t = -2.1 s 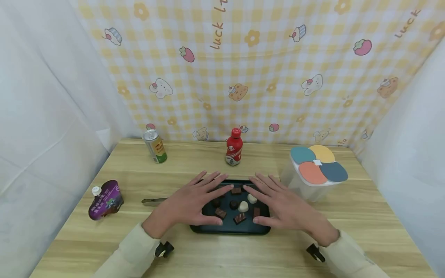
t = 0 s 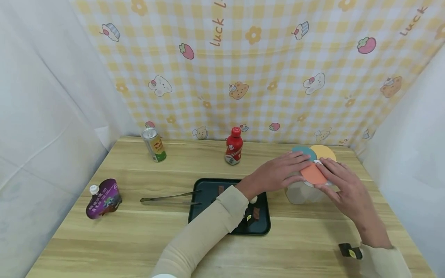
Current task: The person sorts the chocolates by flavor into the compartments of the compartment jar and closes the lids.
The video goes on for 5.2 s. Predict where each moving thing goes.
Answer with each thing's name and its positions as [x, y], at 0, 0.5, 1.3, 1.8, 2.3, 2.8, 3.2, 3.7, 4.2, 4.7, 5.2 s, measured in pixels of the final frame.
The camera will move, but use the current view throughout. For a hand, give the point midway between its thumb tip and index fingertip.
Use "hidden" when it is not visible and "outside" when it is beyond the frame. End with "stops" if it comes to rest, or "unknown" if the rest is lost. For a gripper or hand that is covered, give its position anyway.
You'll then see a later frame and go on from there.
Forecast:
left hand: [307, 173] [306, 174] [308, 171] [313, 167] [314, 164] [296, 166] [257, 175] [215, 187] [182, 196] [175, 203] [173, 202]
right hand: [317, 177] [317, 177] [320, 174] [321, 170] [323, 167] [328, 168] [329, 165] stops

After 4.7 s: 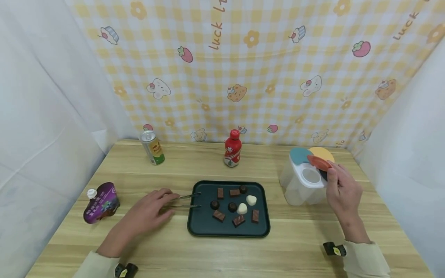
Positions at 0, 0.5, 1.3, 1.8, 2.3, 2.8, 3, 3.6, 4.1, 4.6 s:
metal tongs: [175, 202] [175, 201] [189, 201] [195, 203] [197, 203] [197, 203] [196, 202] [223, 189] [263, 175] [284, 174]
round dark chocolate: [215, 205] [215, 205] [215, 205] [215, 205] [215, 205] [215, 204] [214, 203] [242, 189] [284, 171] [307, 171]
left hand: [174, 206] [172, 205] [184, 206] [190, 207] [189, 208] [189, 207] [188, 205] [213, 191] [256, 177] [279, 175]

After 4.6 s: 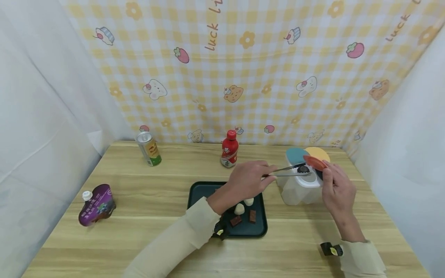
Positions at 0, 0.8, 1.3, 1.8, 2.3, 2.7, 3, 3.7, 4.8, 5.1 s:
metal tongs: [280, 172] [280, 173] [261, 178] [231, 195] [212, 205] [211, 207] [212, 207] [212, 206] [253, 183] [267, 176]
round dark chocolate: [303, 170] [288, 194] stops
round dark chocolate: [230, 206] [230, 206] [230, 206] [230, 206] [230, 206] [230, 206] [230, 206] [229, 205] [274, 183] [290, 175]
left hand: [276, 175] [276, 176] [254, 182] [226, 198] [206, 209] [203, 211] [204, 210] [203, 209] [245, 187] [260, 179]

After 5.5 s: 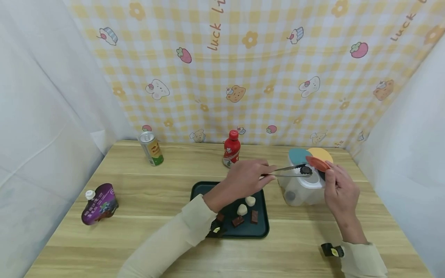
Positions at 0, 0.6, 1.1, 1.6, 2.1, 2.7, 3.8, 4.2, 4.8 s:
metal tongs: [282, 172] [282, 172] [273, 173] [246, 180] [227, 187] [226, 187] [228, 186] [235, 178] [268, 167]
round dark chocolate: [305, 171] [295, 199] stops
round dark chocolate: [242, 189] [242, 189] [242, 189] [242, 189] [242, 189] [242, 189] [244, 189] [255, 178] [293, 164]
left hand: [275, 175] [277, 175] [269, 176] [241, 184] [221, 191] [218, 191] [220, 189] [228, 179] [260, 170]

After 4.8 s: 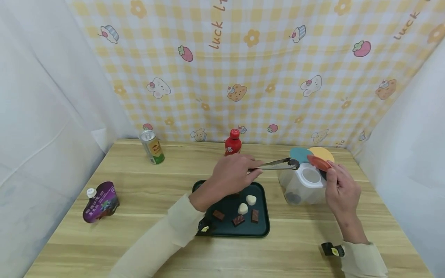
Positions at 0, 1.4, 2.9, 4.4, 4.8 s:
metal tongs: [269, 166] [280, 173] [183, 194] [170, 194] [170, 194]
left hand: [261, 169] [276, 177] [180, 197] [224, 180] [275, 173]

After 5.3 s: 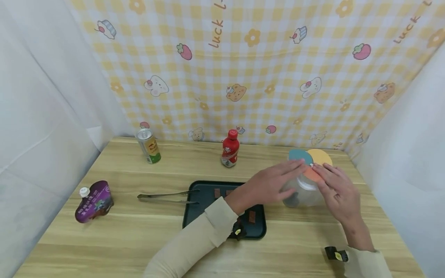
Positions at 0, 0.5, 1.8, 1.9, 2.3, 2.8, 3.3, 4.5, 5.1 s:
left hand: [300, 180] [297, 185] [300, 181] [304, 180] [315, 182] [304, 175] [307, 183] [313, 177] [281, 174]
right hand: [316, 175] [315, 176] [328, 167] [329, 167] [328, 167] [324, 183] [321, 191] [329, 182] [330, 178]

